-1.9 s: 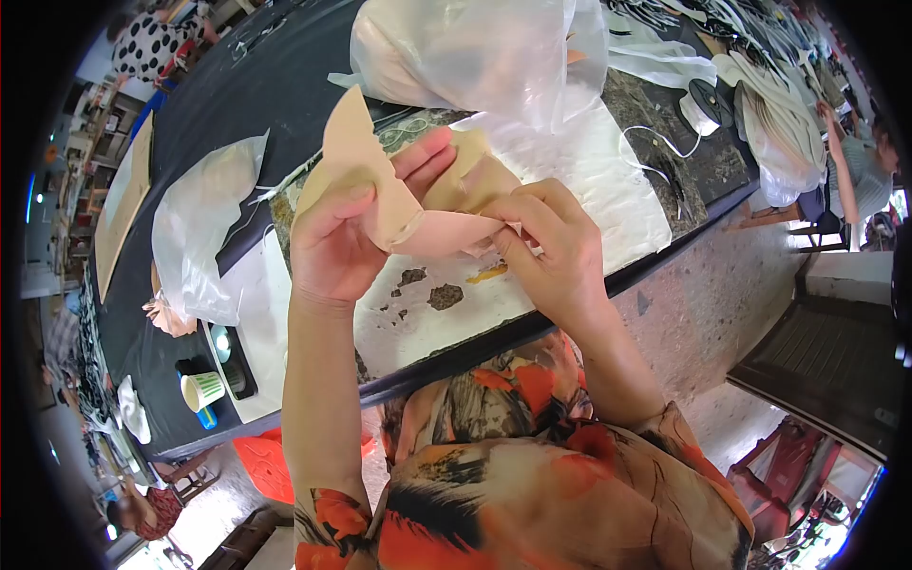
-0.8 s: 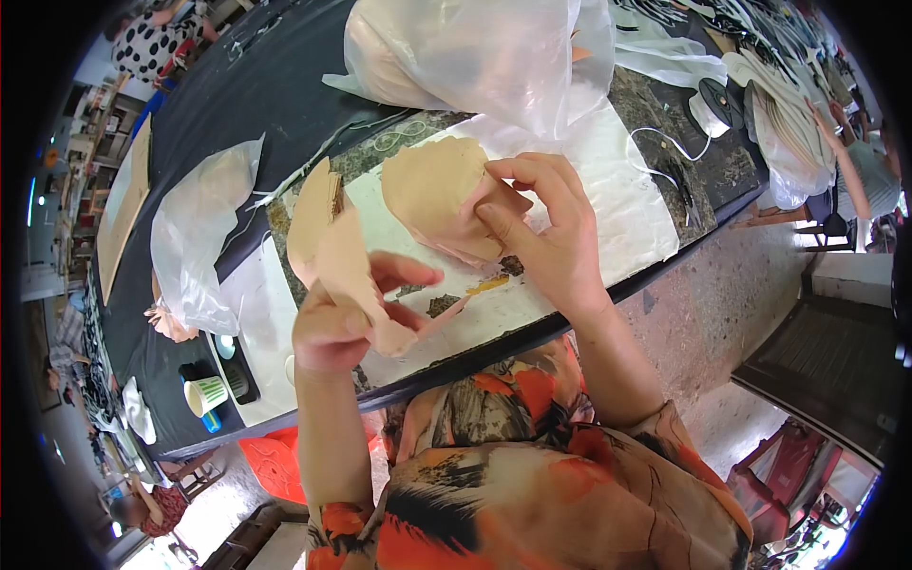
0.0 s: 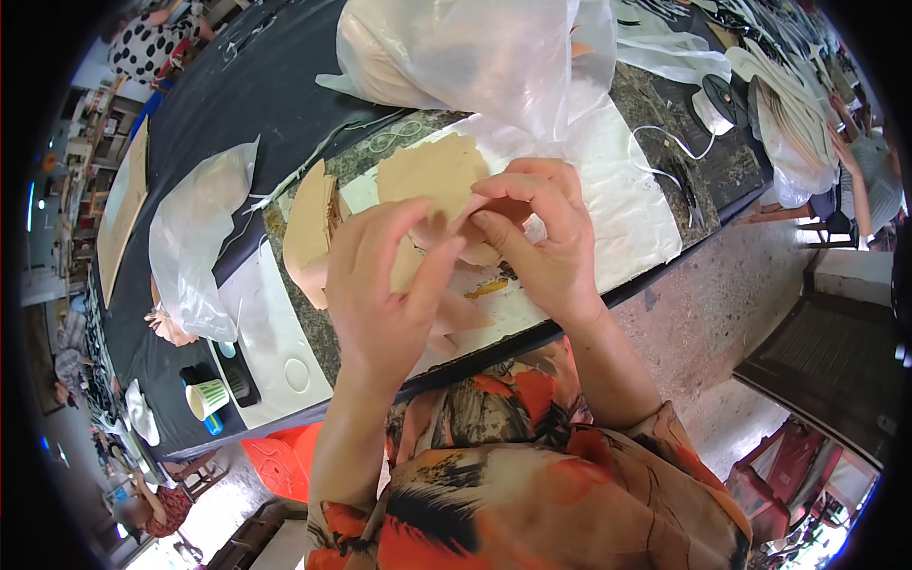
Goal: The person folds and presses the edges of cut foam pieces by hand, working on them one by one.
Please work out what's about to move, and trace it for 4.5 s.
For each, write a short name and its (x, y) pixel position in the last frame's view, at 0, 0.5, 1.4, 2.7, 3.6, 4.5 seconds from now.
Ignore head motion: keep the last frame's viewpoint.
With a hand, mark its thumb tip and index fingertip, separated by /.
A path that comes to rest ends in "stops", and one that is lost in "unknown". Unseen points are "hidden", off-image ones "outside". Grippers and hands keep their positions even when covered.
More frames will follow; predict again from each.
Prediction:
beige curved foam piece: (450, 308) (450, 308) (450, 308) (450, 308) (450, 308) (377, 313)
beige curved foam piece: (442, 185) (444, 197) (427, 239) (371, 303) (336, 352) hidden
left hand: (445, 243)/(424, 213) (435, 218)/(426, 210) (421, 276)/(410, 247) (394, 369)/(346, 264) (381, 428)/(315, 316) (376, 361)/(370, 293)
right hand: (490, 222)/(489, 189) (485, 216)/(485, 178) (488, 268)/(484, 247) (422, 360)/(420, 351) (391, 404)/(397, 406) (446, 315)/(450, 288)

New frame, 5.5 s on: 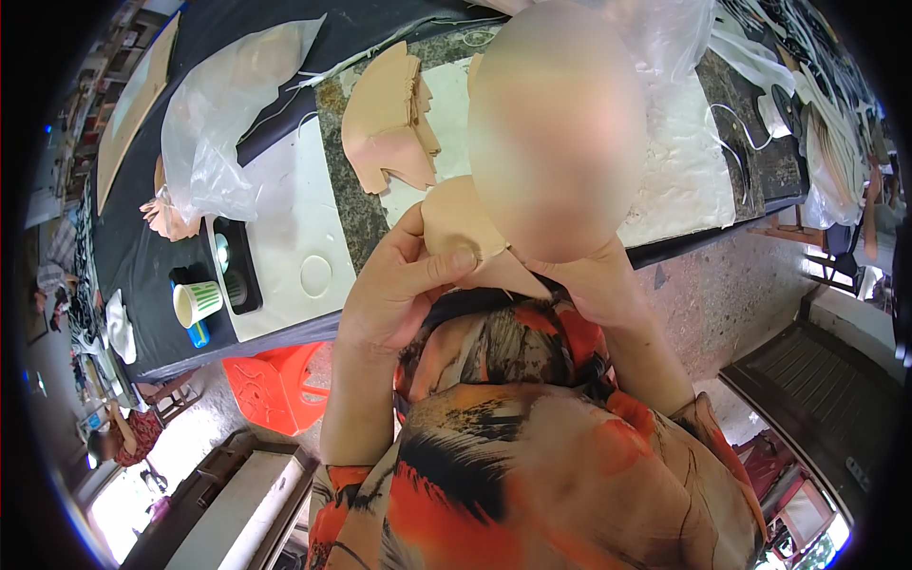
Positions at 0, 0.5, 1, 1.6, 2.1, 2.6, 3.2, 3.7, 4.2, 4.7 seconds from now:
beige curved foam piece: (465, 231) (464, 214) (457, 193) (455, 194) (489, 167) (585, 90) stops
beige curved foam piece: (379, 114) (379, 114) (379, 114) (379, 114) (379, 114) (379, 114) (382, 91) (383, 98) (375, 115) (379, 197)
left hand: (469, 252)/(464, 203) (464, 241)/(449, 189) (481, 263)/(436, 176) (495, 266)/(433, 155) (478, 171)/(429, 101) (461, 90)/(426, 42) (389, 136)/(377, 117) (360, 139)/(357, 131) (354, 185)/(342, 170) (368, 212)/(381, 189)
right hand: (521, 251)/(511, 243) (515, 235)/(509, 231) (526, 217)/(514, 229) (520, 224)/(513, 235) (560, 222)/(544, 209) (645, 103)/(644, 83) (475, 199)/(462, 170) (414, 138)/(402, 134) (389, 178)/(389, 161) (434, 211)/(429, 198)

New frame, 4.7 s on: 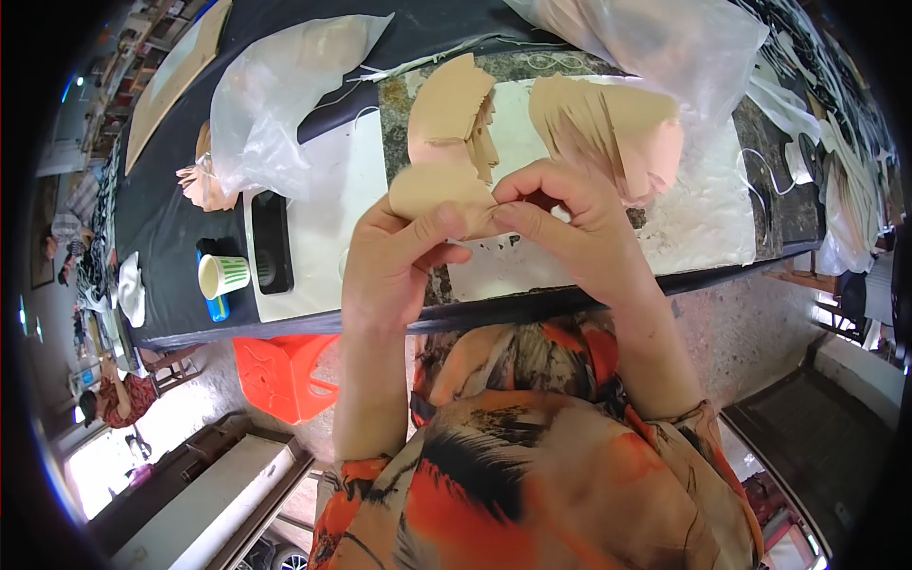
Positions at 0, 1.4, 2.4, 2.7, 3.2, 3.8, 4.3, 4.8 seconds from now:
beige curved foam piece: (442, 197) (458, 189) (458, 184) (461, 182) (450, 183) (455, 188) (453, 185) (440, 183)
left hand: (446, 207)/(453, 188) (459, 181)/(480, 172) (464, 176)/(479, 168) (461, 175)/(480, 167) (465, 179)/(476, 168) (490, 237)/(484, 184) (495, 239)/(484, 180) (492, 224)/(478, 195)
right hand: (508, 215)/(504, 204) (518, 216)/(515, 210) (513, 211)/(517, 198) (513, 209)/(517, 196) (517, 213)/(507, 205) (528, 206)/(513, 213) (527, 200)/(513, 224) (530, 204)/(516, 197)

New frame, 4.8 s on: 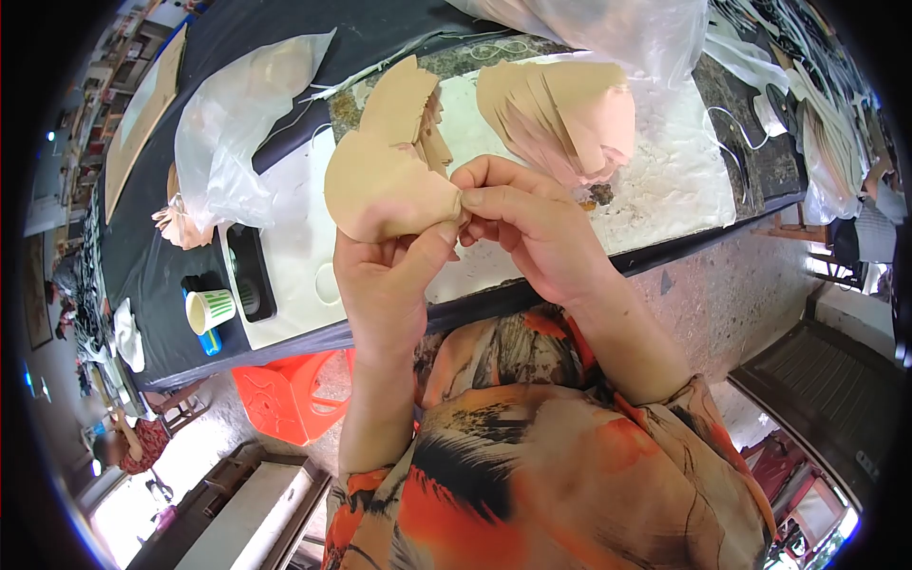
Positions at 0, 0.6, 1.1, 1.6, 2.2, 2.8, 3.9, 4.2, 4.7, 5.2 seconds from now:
beige curved foam piece: (390, 191) (401, 196) (400, 187) (405, 190) (427, 191) (489, 181) (569, 101) (577, 98) (589, 108) (589, 108)
beige curved foam piece: (396, 100) (396, 100) (396, 100) (396, 100) (396, 100) (396, 100) (396, 100) (397, 102) (405, 112) (293, 161)
left hand: (439, 225)/(420, 198) (435, 224)/(408, 170) (422, 243)/(403, 182) (437, 258)/(402, 165) (438, 250)/(416, 161) (520, 260)/(483, 155) (381, 150)/(374, 136) (395, 149)/(388, 132) (390, 157)/(389, 151) (250, 203)/(247, 191)
right hand: (472, 198)/(459, 194) (467, 190)/(456, 199) (461, 213)/(450, 221) (471, 229)/(463, 235) (485, 209)/(481, 226) (560, 231)/(561, 235) (622, 105)/(630, 77) (607, 111)/(611, 83) (451, 168)/(451, 167) (423, 140)/(427, 140)

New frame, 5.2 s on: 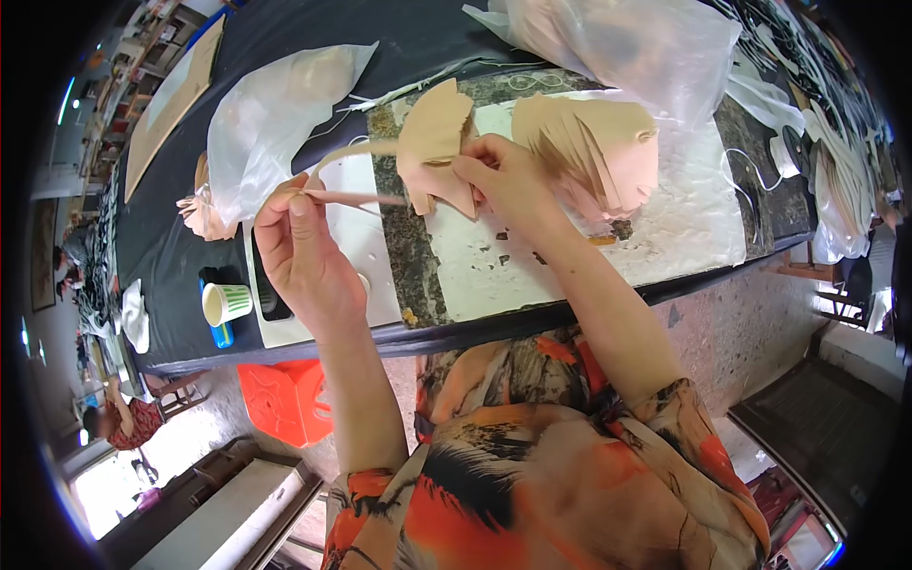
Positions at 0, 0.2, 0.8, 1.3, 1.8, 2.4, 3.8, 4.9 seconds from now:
beige curved foam piece: (339, 171) (416, 199) (469, 234) (455, 210) (467, 204) (472, 224) (465, 234) (479, 228)
left hand: (294, 206)/(293, 194) (376, 210)/(371, 196) (421, 218)/(450, 223) (443, 237)/(428, 198) (456, 232)/(432, 194) (440, 219)/(432, 185) (461, 255)/(442, 187) (418, 222)/(435, 203)
right hand: (461, 164)/(464, 164) (460, 190)/(460, 182) (491, 224)/(474, 207) (497, 252)/(492, 233) (491, 241)/(495, 238) (490, 241)/(494, 233) (515, 237)/(509, 244) (514, 243)/(519, 241)

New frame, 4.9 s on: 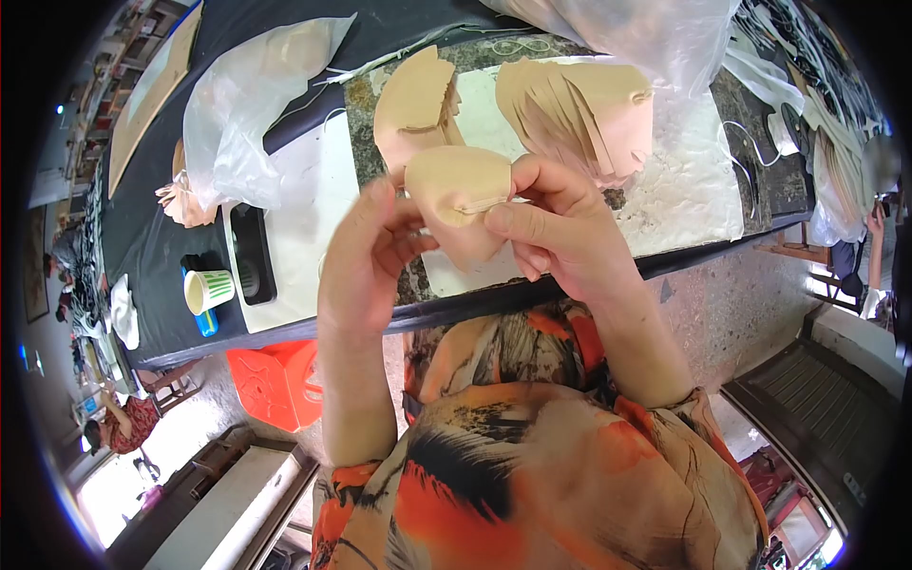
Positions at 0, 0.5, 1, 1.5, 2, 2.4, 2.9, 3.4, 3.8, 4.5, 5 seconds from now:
beige curved foam piece: (459, 194) (453, 190) (450, 196) (445, 179) (403, 223) (417, 216) (543, 118) (615, 101) (607, 101) (622, 110) (622, 110)
beige curved foam piece: (412, 103) (412, 103) (412, 103) (412, 103) (412, 103) (412, 103) (412, 103) (412, 103) (412, 103) (415, 97) (392, 139)
left hand: (392, 191)/(412, 171) (450, 214)/(447, 189) (471, 225)/(463, 183) (458, 236)/(466, 225) (398, 274)/(413, 238) (426, 252)/(449, 209) (572, 211)/(523, 77) (457, 139)/(436, 100) (409, 141)/(405, 121) (405, 133)/(400, 127) (338, 140)/(336, 135)
right hand: (496, 209)/(503, 207) (489, 221)/(492, 223) (500, 223)/(507, 230) (489, 216)/(498, 220) (436, 238)/(439, 233) (468, 213)/(468, 231) (621, 175)/(612, 178) (685, 92)/(679, 81) (629, 102)/(632, 76) (466, 168)/(455, 147) (438, 152)/(433, 117)

